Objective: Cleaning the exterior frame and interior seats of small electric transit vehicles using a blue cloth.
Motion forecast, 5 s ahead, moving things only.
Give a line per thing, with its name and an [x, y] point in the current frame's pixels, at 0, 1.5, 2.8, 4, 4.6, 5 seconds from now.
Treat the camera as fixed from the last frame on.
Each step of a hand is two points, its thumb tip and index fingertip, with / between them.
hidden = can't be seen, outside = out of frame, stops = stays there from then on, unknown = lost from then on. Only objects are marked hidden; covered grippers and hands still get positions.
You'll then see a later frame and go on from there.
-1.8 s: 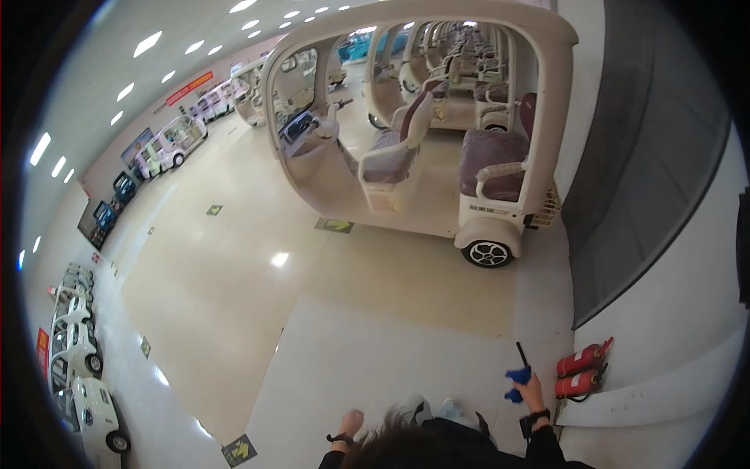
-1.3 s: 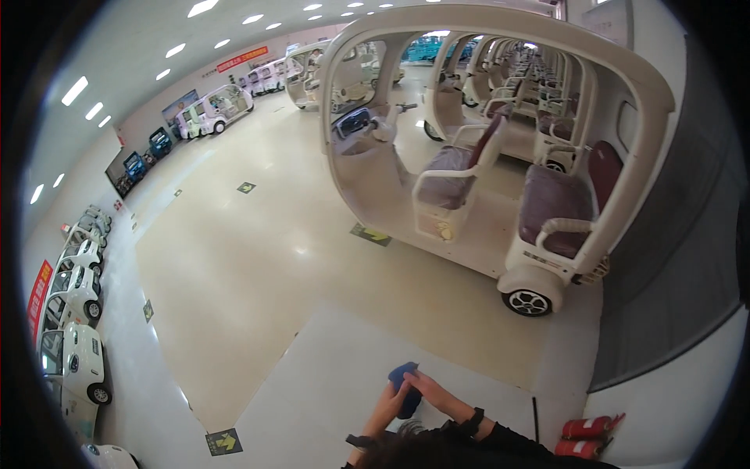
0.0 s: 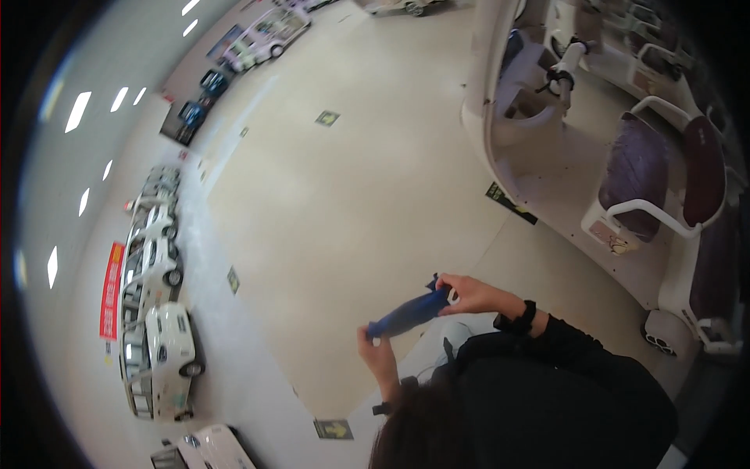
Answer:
blue cleaning cloth: [410, 313] [452, 99] [474, 56] [517, 22] outside outside
left hand: [384, 327]/[378, 327] [431, 90]/[429, 86] [467, 47]/[465, 50] [507, 13]/[506, 14] outside outside
right hand: [441, 314]/[441, 293] [470, 112]/[470, 109] [479, 69]/[487, 63] [529, 31]/[540, 29] outside outside

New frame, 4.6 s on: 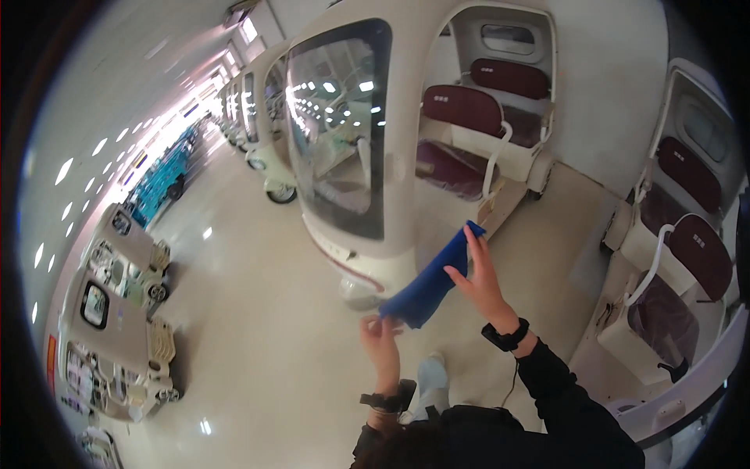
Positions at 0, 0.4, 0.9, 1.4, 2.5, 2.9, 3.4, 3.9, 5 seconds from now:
blue cleaning cloth: [431, 285] [393, 142] [413, 70] [425, 30] [474, 6] [489, 5] [487, 2] outside [495, 0]
left hand: [389, 317]/[383, 318] [365, 177]/[360, 178] [421, 96]/[391, 89] [418, 29]/[397, 24] outside outside outside outside outside
right hand: [448, 267]/[468, 225] [389, 115]/[411, 81] [388, 42]/[391, 19] [401, 5]/outside outside outside outside outside outside

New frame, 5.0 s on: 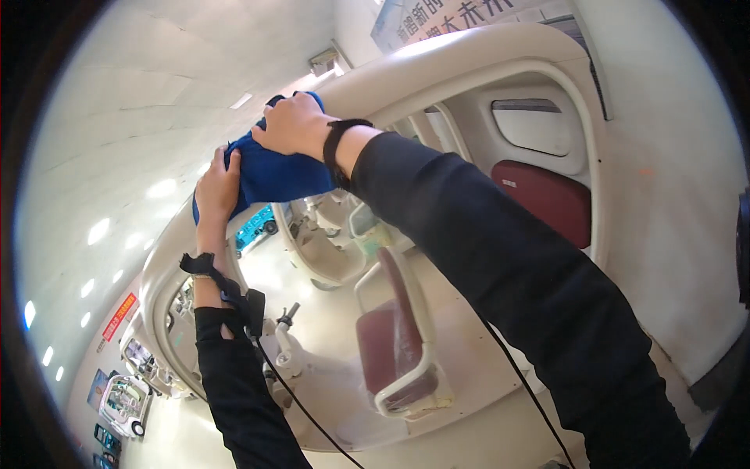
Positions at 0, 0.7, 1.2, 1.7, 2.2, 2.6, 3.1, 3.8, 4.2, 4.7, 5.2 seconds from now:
blue cleaning cloth: [270, 166] [450, 73] [514, 53] [538, 58] [557, 78] [580, 88] [591, 147] [600, 231] [599, 192] [587, 158] [551, 134]
left hand: [235, 151]/[225, 149] [430, 44]/[400, 40] [502, 26]/[472, 19] [533, 34]/[514, 21] [564, 49]/[551, 32] [583, 73]/[576, 53] [595, 157]/[587, 145] [605, 239]/[603, 226] [604, 204]/[604, 188] [586, 181]/[580, 165] [575, 172]/[571, 152]
right hand: [256, 133]/[280, 124] [455, 39]/[461, 33] [527, 36]/[519, 29] [543, 28]/[532, 19] [569, 41]/[561, 30] [585, 75]/[581, 58] [597, 134]/[585, 121] [605, 231]/[600, 214] [606, 192]/[600, 176] [586, 159]/[582, 133] [533, 151]/[527, 125]

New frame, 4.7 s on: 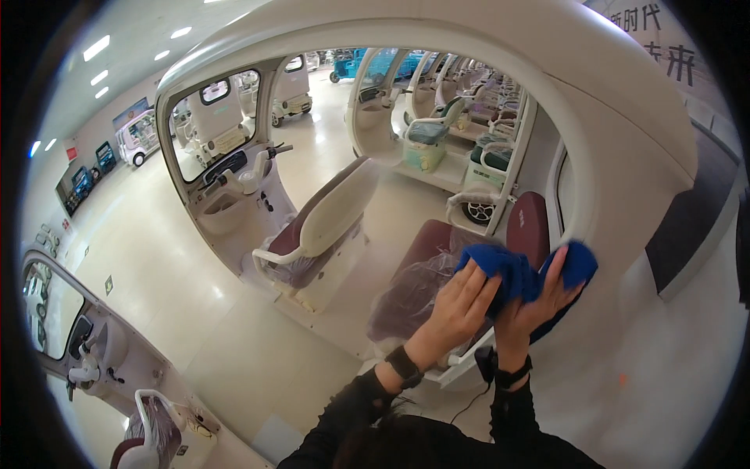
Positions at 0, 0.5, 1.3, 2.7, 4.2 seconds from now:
blue cleaning cloth: [521, 278] [458, 185] [306, 88] [163, 124] [187, 221]
left hand: [484, 293]/[494, 271] [415, 257]/[428, 229] [274, 146]/[269, 122] [159, 159]/[158, 145] [177, 241]/[182, 234]
right hand: [518, 277]/[561, 249] [433, 183]/[469, 150] [299, 114]/[301, 90] [168, 103]/[179, 94] [192, 214]/[195, 210]

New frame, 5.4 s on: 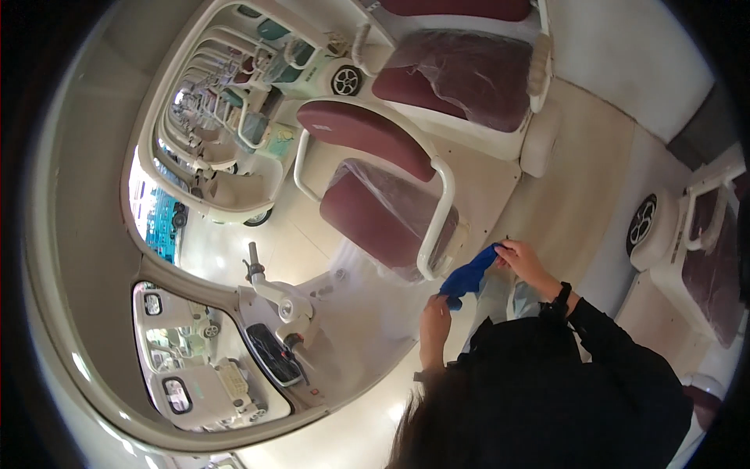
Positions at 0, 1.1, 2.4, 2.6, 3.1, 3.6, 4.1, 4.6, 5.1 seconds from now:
blue cleaning cloth: [469, 276] [387, 125] [303, 121] [302, 122] [305, 119] [338, 115] [421, 156] [386, 140] [355, 123]
left hand: [443, 302]/[447, 296] [388, 141]/[374, 142] [310, 125]/[305, 124] [313, 124]/[307, 124] [320, 125]/[313, 123] [345, 119]/[330, 131] [434, 176]/[414, 179] [364, 169]/[369, 171] [377, 122]/[359, 128]
right hand: [496, 249]/[495, 254] [393, 137]/[393, 110] [306, 121]/[306, 120] [308, 122]/[307, 120] [305, 108]/[307, 107] [357, 107]/[357, 97] [432, 161]/[422, 133] [387, 144]/[379, 104] [353, 126]/[335, 105]

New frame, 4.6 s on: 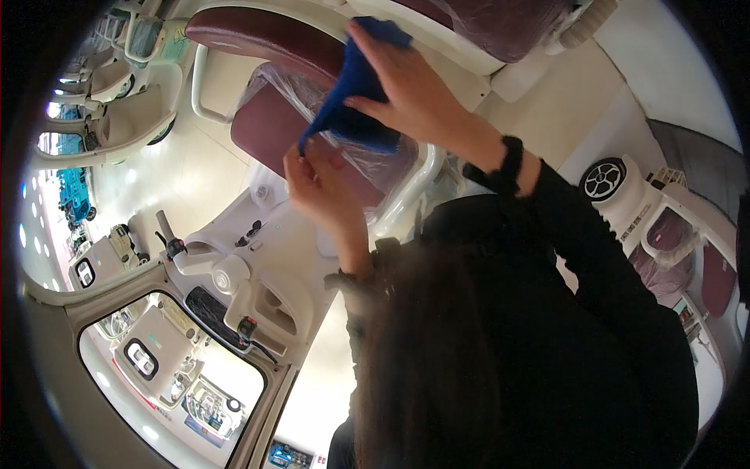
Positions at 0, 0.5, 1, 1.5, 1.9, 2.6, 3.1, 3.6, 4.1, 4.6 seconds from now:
blue cleaning cloth: [355, 91] [292, 52] [233, 29] [261, 62] [257, 59] [341, 82] [375, 180] [336, 89] [328, 31] [307, 23]
left hand: [312, 144]/[318, 140] [340, 57]/[297, 57] [249, 18]/[222, 26] [235, 17]/[212, 22] [252, 74]/[242, 66] [288, 89]/[297, 80] [303, 187]/[305, 182] [201, 290]/[186, 247] [353, 56]/[312, 41] [287, 35]/[275, 21]
right hand: [354, 96]/[352, 24] [287, 57]/[251, 17] [216, 33]/[208, 0] [220, 32]/[234, 21] [239, 26]/[241, 18] [401, 113]/[383, 82] [446, 157]/[440, 149] [434, 119]/[449, 33] [357, 76]/[355, 32] [304, 44]/[292, 14]

